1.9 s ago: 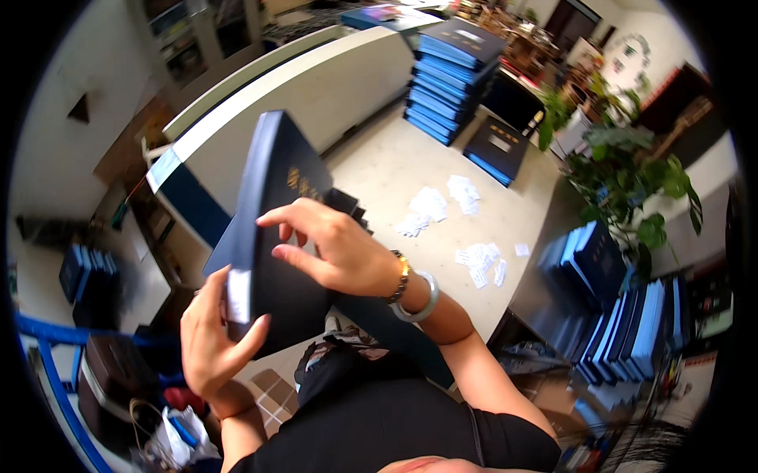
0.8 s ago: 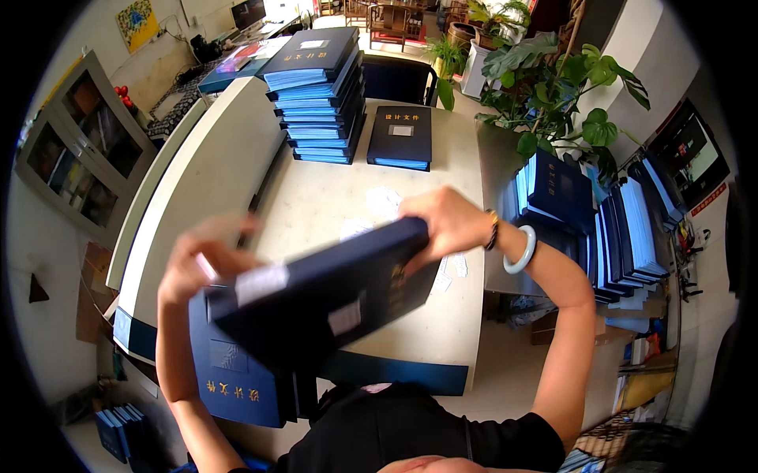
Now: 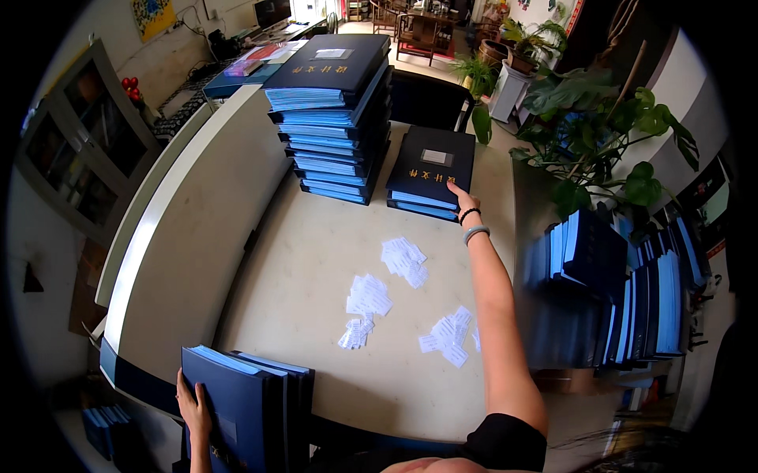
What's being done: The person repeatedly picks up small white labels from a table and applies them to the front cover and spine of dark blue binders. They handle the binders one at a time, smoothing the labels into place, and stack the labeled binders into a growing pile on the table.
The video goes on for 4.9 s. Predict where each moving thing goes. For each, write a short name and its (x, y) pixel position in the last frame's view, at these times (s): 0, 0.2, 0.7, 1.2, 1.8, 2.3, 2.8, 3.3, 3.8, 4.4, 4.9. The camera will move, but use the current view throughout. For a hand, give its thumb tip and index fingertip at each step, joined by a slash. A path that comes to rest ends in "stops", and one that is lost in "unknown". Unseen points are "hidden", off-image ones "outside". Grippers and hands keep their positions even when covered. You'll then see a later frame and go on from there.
dark blue binder with gold lettering: (432, 166) (433, 166) (435, 168) (419, 168) stops
dark blue binder with gold lettering: (231, 414) (231, 414) (231, 414) (231, 414) (237, 408) (227, 427) (232, 431) (263, 439) (263, 439) (251, 438) (258, 424)
left hand: (196, 384)/(179, 370) (195, 386)/(179, 372) (193, 384)/(179, 372) (194, 384)/(180, 374) (204, 376)/(183, 364) (179, 436)/(164, 438) outside outside outside/(207, 465) (230, 460)/(203, 445) (243, 412)/(205, 390)
right hand: (447, 181)/(457, 192) (445, 184)/(457, 198) (450, 191)/(483, 184) (432, 189)/(443, 180) (333, 283)/(339, 258) (329, 343)/(315, 329) (235, 369)/(229, 332) (310, 440)/(314, 425) (312, 446)/(309, 420) (311, 459)/(311, 419) outside/(326, 444)

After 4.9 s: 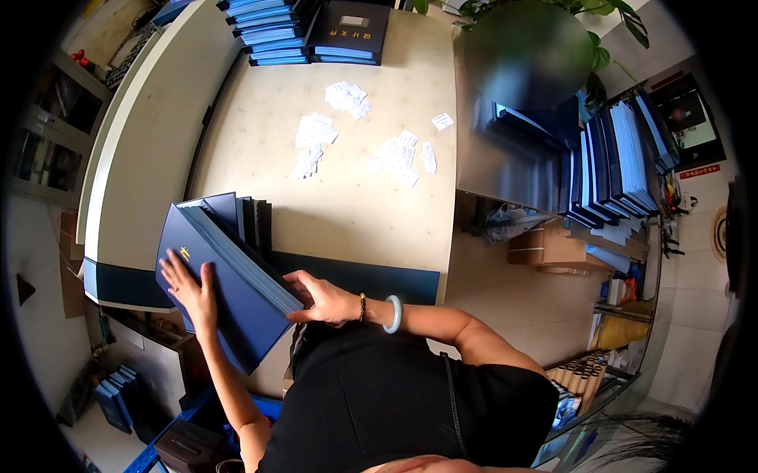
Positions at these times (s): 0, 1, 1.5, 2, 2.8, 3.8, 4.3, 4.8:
small white rectangular label: hidden hidden hidden (415, 187) (404, 154) (224, 278) (223, 279) (223, 287)
left hand: (205, 263)/(169, 251) (223, 258)/(188, 237) unknown
right hand: (290, 320)/(286, 279) (402, 174)/(400, 162) (399, 150)/(397, 143) (408, 188)/(411, 184) (400, 162)/(408, 144) (228, 274)/(212, 243) (226, 261)/(211, 241) (223, 277)/(212, 245)

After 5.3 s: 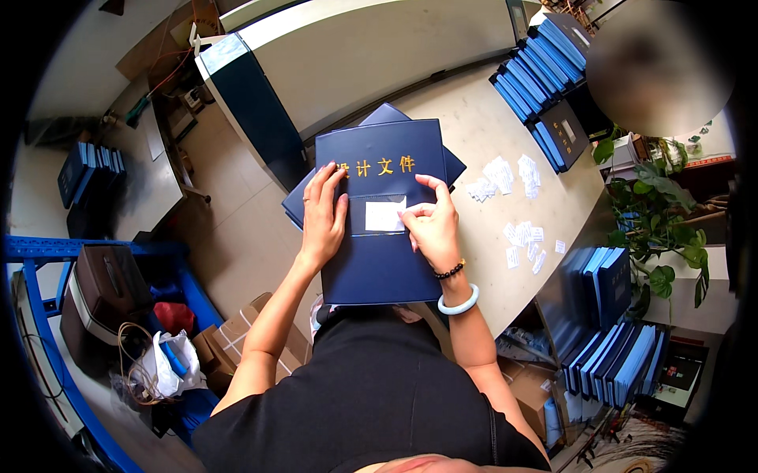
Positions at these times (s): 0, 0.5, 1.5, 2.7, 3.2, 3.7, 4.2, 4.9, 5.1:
dark blue binder with gold lettering: (381, 213) (379, 215) (394, 218) (340, 193) (448, 202) (483, 209) stops
small white rectangular label: (384, 215) (377, 219) hidden (323, 186) (457, 212) (487, 248) (486, 245) hidden hidden
narrow white label strip: hidden hidden hidden (521, 246) (559, 215) (460, 233) (450, 228) (450, 253) (448, 260)
left hand: (343, 197)/(343, 172) (348, 202)/(340, 172) (393, 248)/(382, 188) (286, 244)/(285, 243) (404, 259)/(370, 236) (450, 279)/(420, 260) stops
right hand: (401, 212)/(417, 182) (396, 214)/(403, 176) (501, 264)/(493, 273) (516, 252)/(524, 245) (571, 213)/(573, 201) (466, 206)/(459, 188) (449, 205)/(438, 190) (464, 223)/(460, 210) (464, 228)/(463, 220)

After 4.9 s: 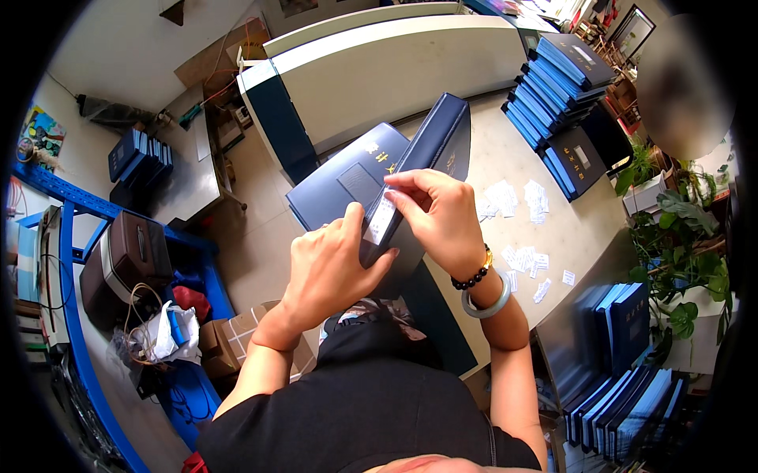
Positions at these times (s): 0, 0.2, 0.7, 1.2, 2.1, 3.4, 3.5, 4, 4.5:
dark blue binder with gold lettering: (417, 183) (420, 184) (434, 182) (454, 185) (498, 208) (591, 156) (587, 153) stops
small white rectangular label: hidden hidden hidden hidden (504, 231) (594, 154) (591, 151) (595, 146) (593, 143)
narrow white label strip: (380, 220) (378, 227) (380, 238) (383, 245) (330, 218) hidden hidden hidden hidden
left hand: (390, 251)/(356, 226) (390, 252)/(359, 229) (394, 254)/(364, 231) (396, 256)/(367, 233) (346, 247)/(351, 187) (522, 164)/(532, 153) (480, 168)/(493, 155) (391, 231)/(410, 191) (316, 159)/(303, 156)
right hand: (392, 193)/(391, 183) (392, 198)/(394, 193) (396, 211)/(400, 213) (402, 219)/(406, 221) (428, 192)/(408, 150) (580, 183)/(581, 185) (576, 179)/(577, 183) (574, 183)/(580, 191) (434, 235)/(432, 226)

